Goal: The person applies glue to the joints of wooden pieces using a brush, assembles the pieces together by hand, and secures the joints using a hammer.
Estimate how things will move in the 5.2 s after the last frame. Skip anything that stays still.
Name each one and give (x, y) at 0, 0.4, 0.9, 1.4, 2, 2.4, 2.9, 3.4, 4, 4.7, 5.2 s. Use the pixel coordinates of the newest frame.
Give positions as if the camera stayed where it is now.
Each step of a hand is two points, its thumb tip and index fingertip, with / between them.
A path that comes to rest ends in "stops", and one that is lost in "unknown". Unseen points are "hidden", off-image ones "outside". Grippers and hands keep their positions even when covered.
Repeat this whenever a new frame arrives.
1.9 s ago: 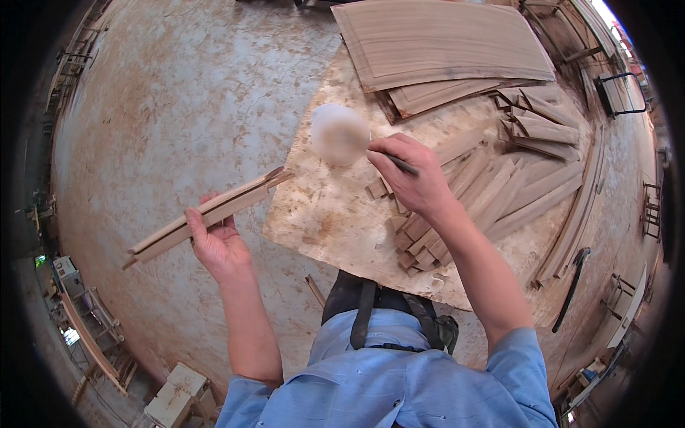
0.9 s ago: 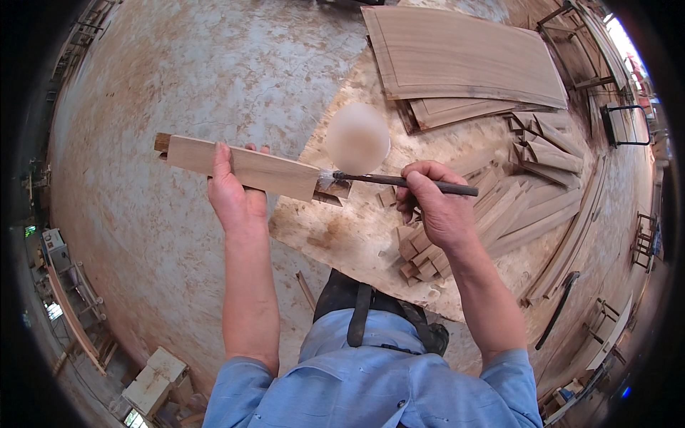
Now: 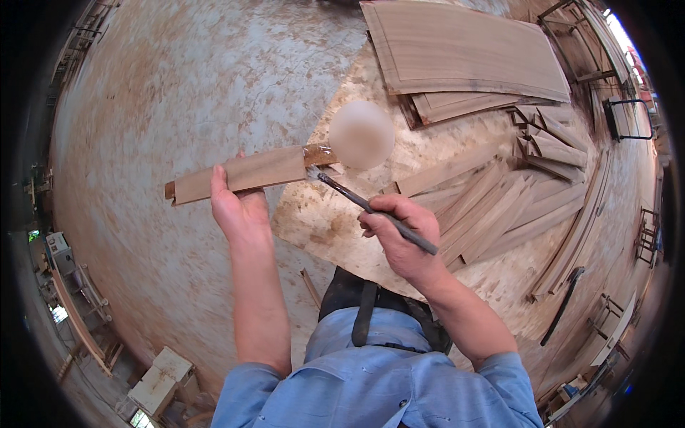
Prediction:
thin dark-handled glue brush: (375, 211) (369, 220) (353, 227) (406, 129) (396, 149) (396, 149) (396, 149) (396, 149) (396, 149) hidden hidden
black-handled claw hammer: (564, 305) (564, 305) (564, 305) (564, 305) (564, 305) (564, 305) (560, 310) (534, 373) (381, 362) (350, 312) (348, 302)
short wooden rail with mitered tenon ends: (249, 173) (246, 178) (252, 178) (235, 183) (214, 270) (274, 350) (279, 367) (305, 357) (331, 330) (318, 286) (320, 279)
left hand: (217, 169)/(225, 163) (212, 174)/(216, 170) (216, 179)/(225, 173) (199, 186)/(205, 171) (190, 273)/(191, 255) (247, 368)/(244, 348) (264, 373)/(260, 365) (286, 359)/(293, 349) (316, 329)/(324, 321) (309, 287)/(315, 281) (311, 281)/(317, 273)
right hand: (367, 217)/(369, 208) (363, 230)/(372, 219) (351, 246)/(350, 233) (404, 126)/(396, 135) (567, 293)/(570, 288) (552, 305)/(553, 307) (555, 311)/(558, 307) (547, 343)/(541, 352) (423, 336)/(427, 334) (385, 310)/(391, 309) (375, 305)/(378, 300)

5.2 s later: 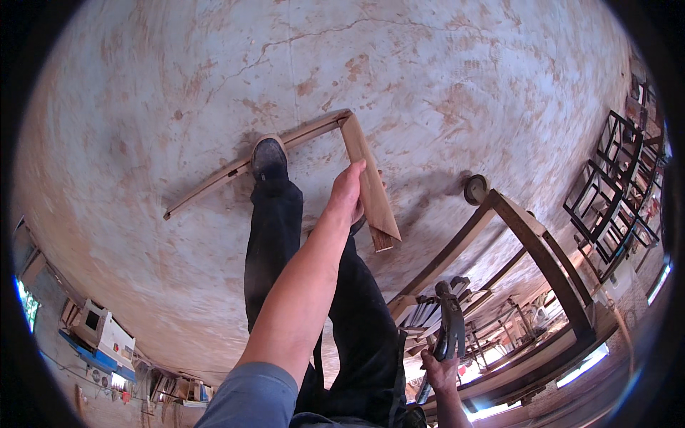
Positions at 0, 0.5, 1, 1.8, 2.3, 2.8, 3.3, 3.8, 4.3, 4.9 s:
black-handled claw hammer: (444, 337) (446, 316) (433, 281) (404, 257) (424, 286) (405, 255) (410, 250) (409, 268) (393, 234) (380, 224)
short wooden rail with mitered tenon ends: (369, 181) (366, 172) (361, 151) (364, 145) stops
left hand: (361, 161)/(372, 167) (356, 150)/(368, 156) (352, 134)/(365, 140) (354, 131)/(363, 136) stops
right hand: (424, 353)/(428, 350) (425, 334)/(430, 333) (412, 301)/(422, 289) (398, 283)/(411, 278) (397, 288)/(408, 276) (399, 287)/(411, 278) (399, 280)/(408, 270) (401, 286)/(408, 276) (395, 275)/(404, 261) (386, 264)/(393, 251)

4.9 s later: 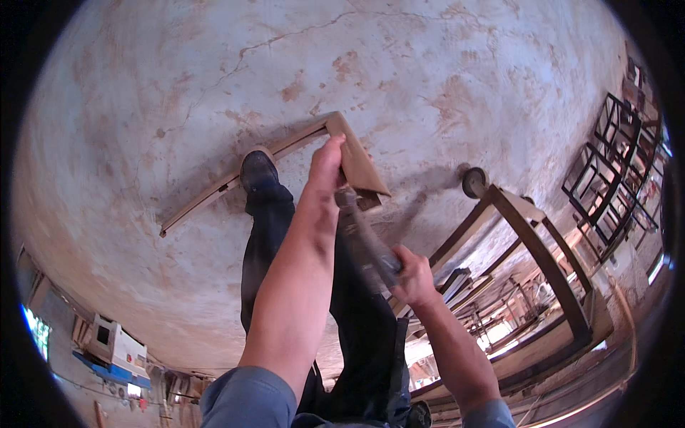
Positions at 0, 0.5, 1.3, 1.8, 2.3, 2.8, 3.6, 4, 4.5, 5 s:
thin dark-handled glue brush: hidden hidden (582, 354) (582, 354) (582, 354) (582, 354) (582, 354) (589, 348) (584, 352) (583, 380)
black-handled claw hammer: (377, 253) (382, 272) outside outside (448, 421) stops
short wooden rail with mitered tenon ends: (358, 160) (353, 159) (363, 175) (363, 175) (363, 175) (363, 175) hidden hidden hidden hidden
short grooved wooden rail with mitered tenon ends: hidden hidden hidden (518, 374) (518, 374) (519, 363) (578, 379) (584, 370) (600, 345) (599, 356)
left hand: (339, 134)/(353, 142) (334, 129)/(344, 135) (175, 340)/(170, 334) (316, 388)/(310, 363) (425, 411)/(433, 395) outside (562, 391)/(568, 380) (578, 378)/(575, 367) (589, 363)/(607, 345) (589, 367)/(609, 356)
right hand: (386, 277)/(392, 263) (382, 274)/(392, 266) (422, 427)/(431, 419) (414, 425)/(414, 423) (442, 410)/(449, 409) (509, 362)/(516, 359) (565, 367)/(561, 352) (584, 342)/(584, 335) (581, 344)/(578, 341) (576, 377)/(577, 373)

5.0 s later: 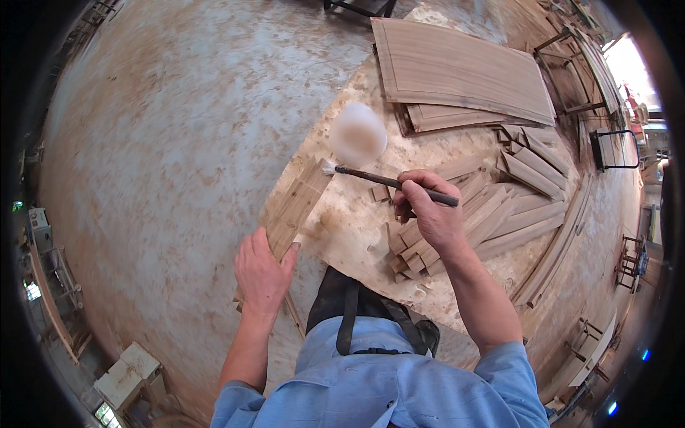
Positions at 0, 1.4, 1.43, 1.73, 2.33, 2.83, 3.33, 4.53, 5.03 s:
thin dark-handled glue brush: (391, 183) (457, 285) (456, 284) (455, 284) (393, 147) (399, 137) (386, 206) (399, 200) (398, 227)
short grooved wooden rail with mitered tenon ends: (287, 225) (326, 308) (326, 309) (323, 309) (307, 293) (298, 279) (300, 271) (309, 271) (306, 269)
left hand: (291, 249)/(263, 229) (326, 319)/(315, 306) (325, 320)/(316, 307) (319, 323)/(312, 308) (303, 311)/(306, 295) (295, 284)/(302, 278) (300, 276)/(306, 268) (307, 285)/(306, 265) (304, 282)/(305, 263)
right hand: (406, 183)/(397, 183) (456, 267)/(449, 267) (453, 265)/(446, 267) (452, 273)/(445, 269) (385, 142)/(385, 136) (413, 119)/(404, 127) (391, 195)/(388, 202) (398, 183)/(393, 195) (408, 211)/(403, 223)

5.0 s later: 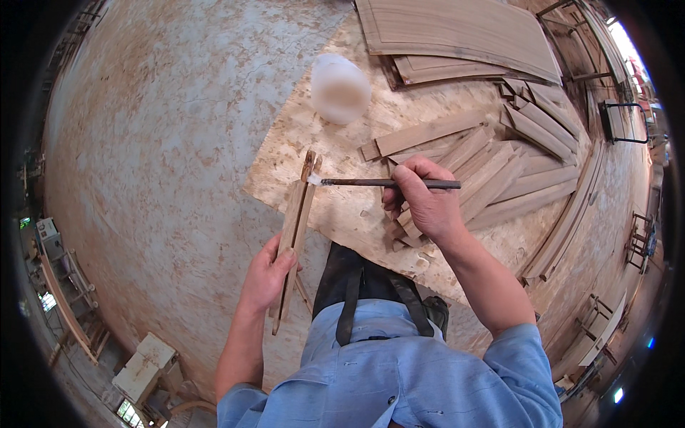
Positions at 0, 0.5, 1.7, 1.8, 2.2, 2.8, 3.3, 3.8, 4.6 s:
thin dark-handled glue brush: (384, 183) (392, 170) (396, 134) (383, 148) (381, 123) (375, 91) (397, 124) (395, 145) (387, 150)
short grooved wooden rail with mitered tenon ends: (293, 239) (295, 240) (278, 233) (276, 234) (272, 233) (206, 200) (218, 191) (231, 193) (234, 195)
left hand: (291, 253)/(294, 233) (295, 253)/(295, 235) (266, 259)/(252, 225) (265, 258)/(253, 225) (261, 259)/(245, 230) (175, 206)/(186, 196) (189, 195)/(200, 185) (199, 199)/(210, 189) (205, 197)/(216, 188)
right hand: (397, 165)/(392, 181) (404, 158)/(400, 171) (407, 116)/(404, 122) (387, 137)/(389, 144) (382, 110)/(382, 118) (371, 91)/(370, 91) (423, 101)/(414, 113) (416, 124)/(408, 136) (395, 134)/(389, 144)

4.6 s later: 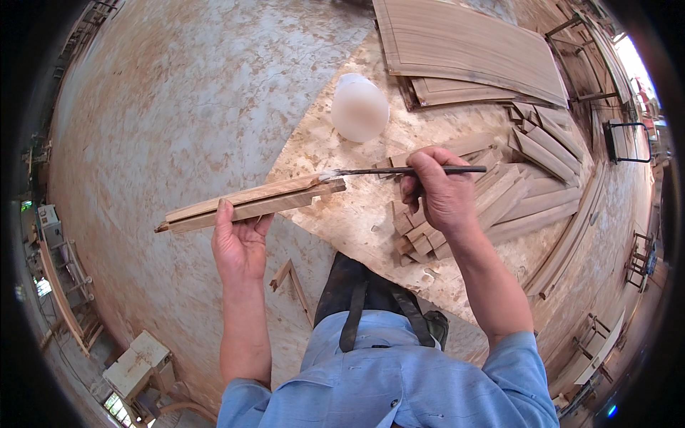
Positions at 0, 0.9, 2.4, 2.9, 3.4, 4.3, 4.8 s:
thin dark-handled glue brush: (405, 170) (397, 196) (407, 198) (402, 217) (398, 236) (396, 238) (400, 222)
short grooved wooden rail with mitered tenon ends: (252, 203) (242, 212) (278, 220) (285, 221) (279, 223) (280, 217) (265, 217)
left hand: (223, 203)/(233, 195) (235, 216)/(236, 194) (244, 226)/(264, 219) (252, 229)/(269, 219) (241, 236)/(261, 222) (244, 233)/(266, 221) (229, 230)/(250, 216)
right hand: (414, 155)/(407, 165) (388, 191)/(387, 199) (436, 183)/(418, 193) (421, 209)/(409, 216) (415, 230)/(404, 237) (404, 232)/(392, 241) (412, 215)/(399, 221)

